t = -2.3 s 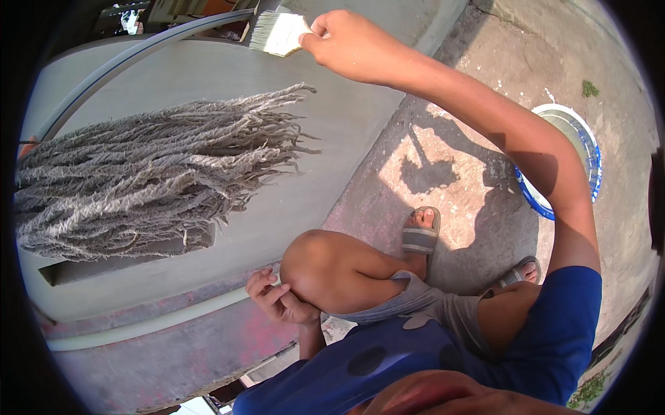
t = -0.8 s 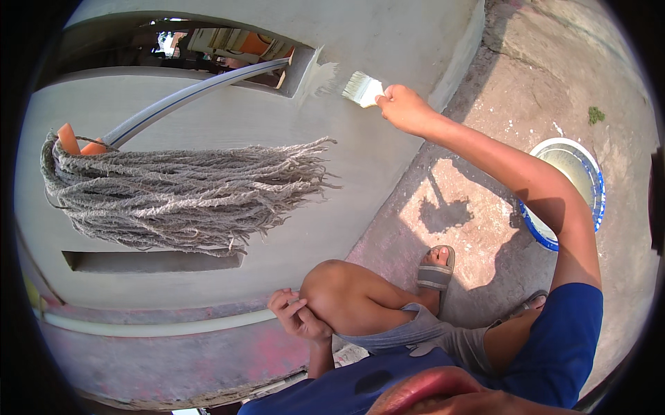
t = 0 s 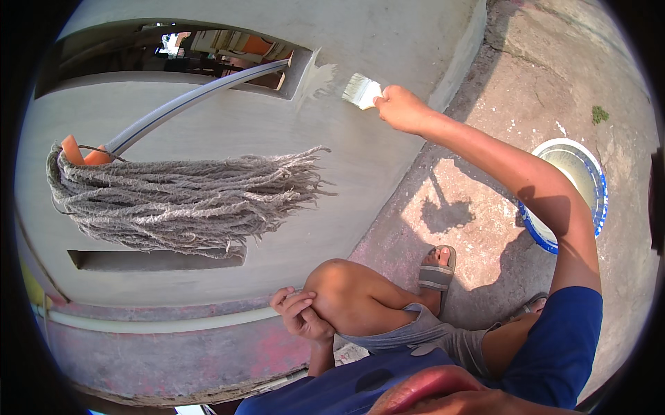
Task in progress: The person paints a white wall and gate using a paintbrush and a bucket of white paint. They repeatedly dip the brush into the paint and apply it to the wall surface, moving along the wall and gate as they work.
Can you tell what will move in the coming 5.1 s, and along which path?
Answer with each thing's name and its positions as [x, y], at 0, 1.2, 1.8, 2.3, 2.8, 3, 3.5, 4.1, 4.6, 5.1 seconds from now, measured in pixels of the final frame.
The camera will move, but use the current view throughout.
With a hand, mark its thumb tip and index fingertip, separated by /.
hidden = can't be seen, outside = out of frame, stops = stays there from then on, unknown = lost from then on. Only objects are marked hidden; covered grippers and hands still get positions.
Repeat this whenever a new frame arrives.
flat paintbrush with pale handle: [368, 93] [372, 116] [344, 68] [332, 91] [320, 100] [342, 53] [399, 91] [310, 45] [387, 91] [300, 66]
right hand: [376, 102]/[382, 108] [376, 122]/[381, 133] [357, 76]/[364, 90] [347, 95]/[351, 90] [339, 103]/[340, 94] [361, 62]/[369, 63] [410, 98]/[412, 105] [337, 32]/[337, 43] [399, 101]/[404, 109] [318, 84]/[329, 94]

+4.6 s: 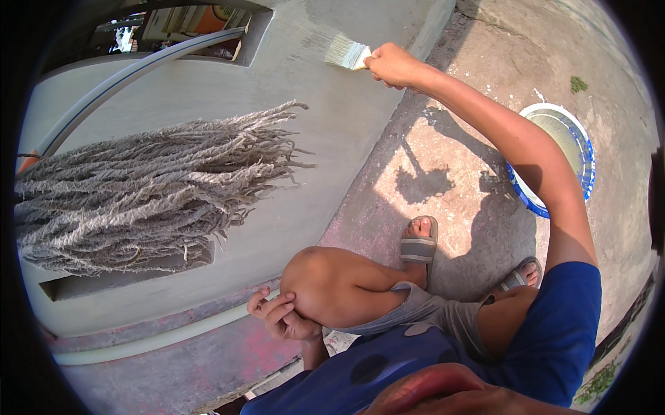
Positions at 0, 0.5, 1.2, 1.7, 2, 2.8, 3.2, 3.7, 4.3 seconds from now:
flat paintbrush with pale handle: [355, 55] [259, 28] [327, 51] [364, 35] [296, 15] [349, 50] [377, 68] outside [372, 72]
left hand: [282, 305]/[290, 308] [284, 304]/[293, 303] [286, 303]/[295, 304] [284, 305]/[294, 307] [287, 304]/[296, 305] [288, 301]/[298, 300] [291, 299]/[302, 300] [290, 294]/[303, 294] [303, 289]/[315, 281]
right hand: [369, 65]/[375, 74] [281, 45]/[293, 57] [337, 57]/[342, 68] [367, 37]/[373, 44] [322, 20]/[325, 20] [380, 72]/[374, 59] [394, 84]/[392, 84] [325, 19]/[323, 10] [387, 82]/[388, 84]

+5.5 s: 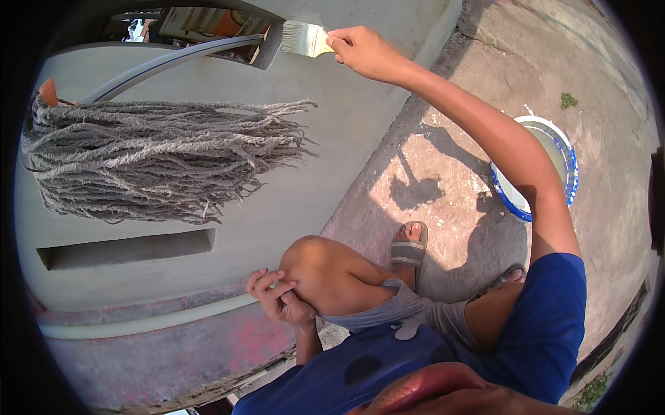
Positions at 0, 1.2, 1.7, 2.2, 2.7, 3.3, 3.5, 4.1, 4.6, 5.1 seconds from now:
flat paintbrush with pale handle: [314, 40] [368, 74] [369, 57] [410, 93] [371, 55] [321, 26] [399, 96] [397, 103] [402, 109] [406, 94]
left hand: [286, 289]/[295, 286] [280, 289]/[291, 291] [284, 286]/[292, 289] [284, 277]/[293, 280] [258, 288]/[263, 282] [258, 266]/[260, 262] [261, 273]/[267, 270] [267, 262]/[271, 261] [277, 263]/[283, 262] [280, 255]/[287, 255]
right hand: [339, 44]/[336, 53] [377, 76]/[381, 83] [381, 56]/[389, 67] [423, 98]/[423, 97] [385, 69]/[383, 77] [346, 50]/[351, 49] [403, 101]/[409, 104] [400, 109]/[406, 109] [408, 114]/[415, 115] [409, 98]/[416, 99]

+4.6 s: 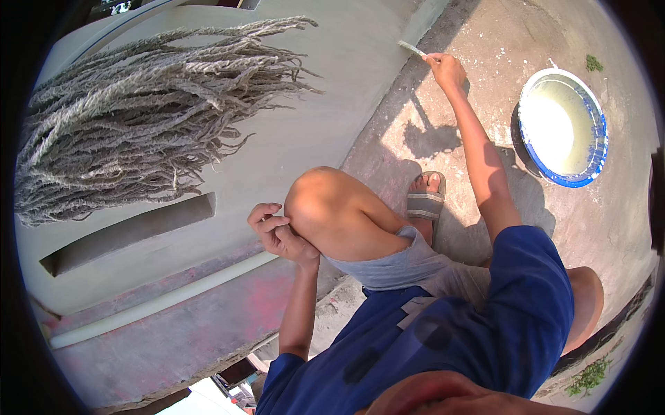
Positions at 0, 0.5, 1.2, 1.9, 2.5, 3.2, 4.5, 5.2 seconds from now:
flat paintbrush with pale handle: [416, 51] [420, 35] [402, 19] [428, 32] [426, 27] [422, 23] [423, 23] [430, 40]
left hand: [281, 222]/[287, 222] [284, 213]/[291, 213] [287, 205]/[294, 207] [286, 205]/[295, 205] [287, 209]/[295, 212] [288, 218]/[296, 220] [285, 216]/[295, 219] [286, 209]/[294, 216]
right hand: [423, 56]/[430, 58] [424, 40]/[432, 41] [417, 32]/[419, 28] [435, 38]/[443, 41] [426, 27]/[435, 31] [427, 19]/[439, 24] [423, 23]/[435, 27] [437, 45]/[444, 48]

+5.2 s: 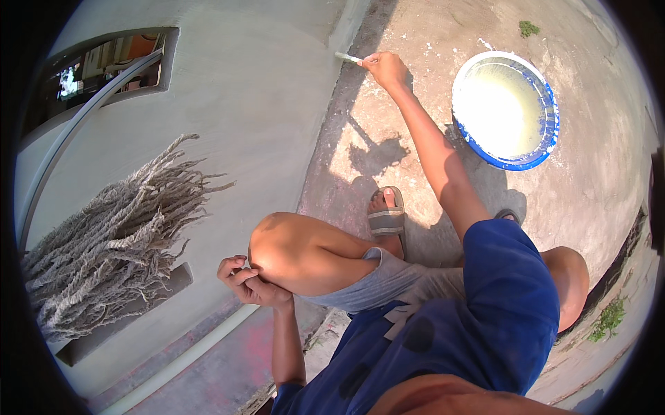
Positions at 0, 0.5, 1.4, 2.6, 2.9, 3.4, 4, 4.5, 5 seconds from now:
flat paintbrush with pale handle: [352, 59] [334, 49] [313, 27] [335, 45] [342, 70] [345, 76] [341, 100] [312, 126] outside
left hand: [246, 271]/[255, 276] [245, 272]/[255, 276] [245, 274]/[255, 276] [242, 278]/[254, 280] [242, 277]/[254, 280] [245, 278]/[256, 278] [242, 282]/[255, 285] [241, 288]/[251, 289] [252, 268]/[257, 261]
right hand: [360, 63]/[367, 64] [344, 54]/[349, 55] [330, 38]/[334, 36] [344, 50]/[350, 50] [343, 72]/[351, 73] [342, 74]/[350, 80] [349, 102]/[353, 103] [317, 128]/[324, 131] [424, 30]/[396, 29]

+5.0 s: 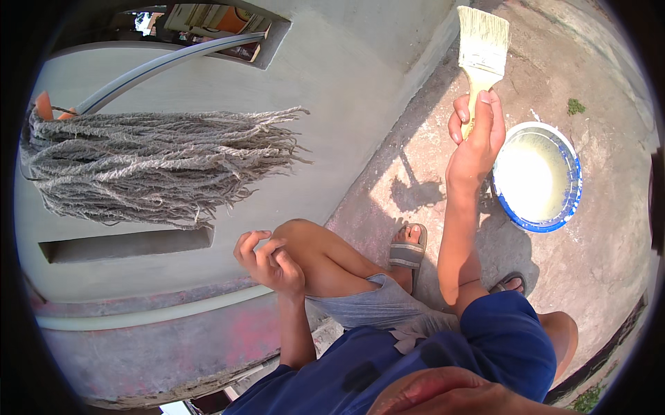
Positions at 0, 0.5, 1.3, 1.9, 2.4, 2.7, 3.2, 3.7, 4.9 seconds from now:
flat paintbrush with pale handle: [482, 62] [559, 168] [533, 176] [596, 167] [526, 173] [527, 177] [548, 143] [569, 141] outside
blue and white paint bucket: [535, 176] [535, 176] [536, 178] [538, 185] [537, 184] [536, 184] [529, 178] [550, 191] [336, 262]
left hand: [284, 248]/[291, 242] [490, 213]/[489, 205] [536, 232]/[533, 218] [544, 240]/[552, 243] [562, 233]/[573, 228] [565, 234]/[577, 228] [542, 215]/[554, 207] [533, 185]/[534, 183] [334, 306]/[346, 280]
right hand: [485, 92]/[465, 86] [578, 160]/[585, 160] [539, 172]/[544, 174] [605, 196]/[603, 175] [537, 174]/[543, 178] [536, 177]/[539, 176] [562, 177]/[562, 168] [592, 185]/[588, 169] outside

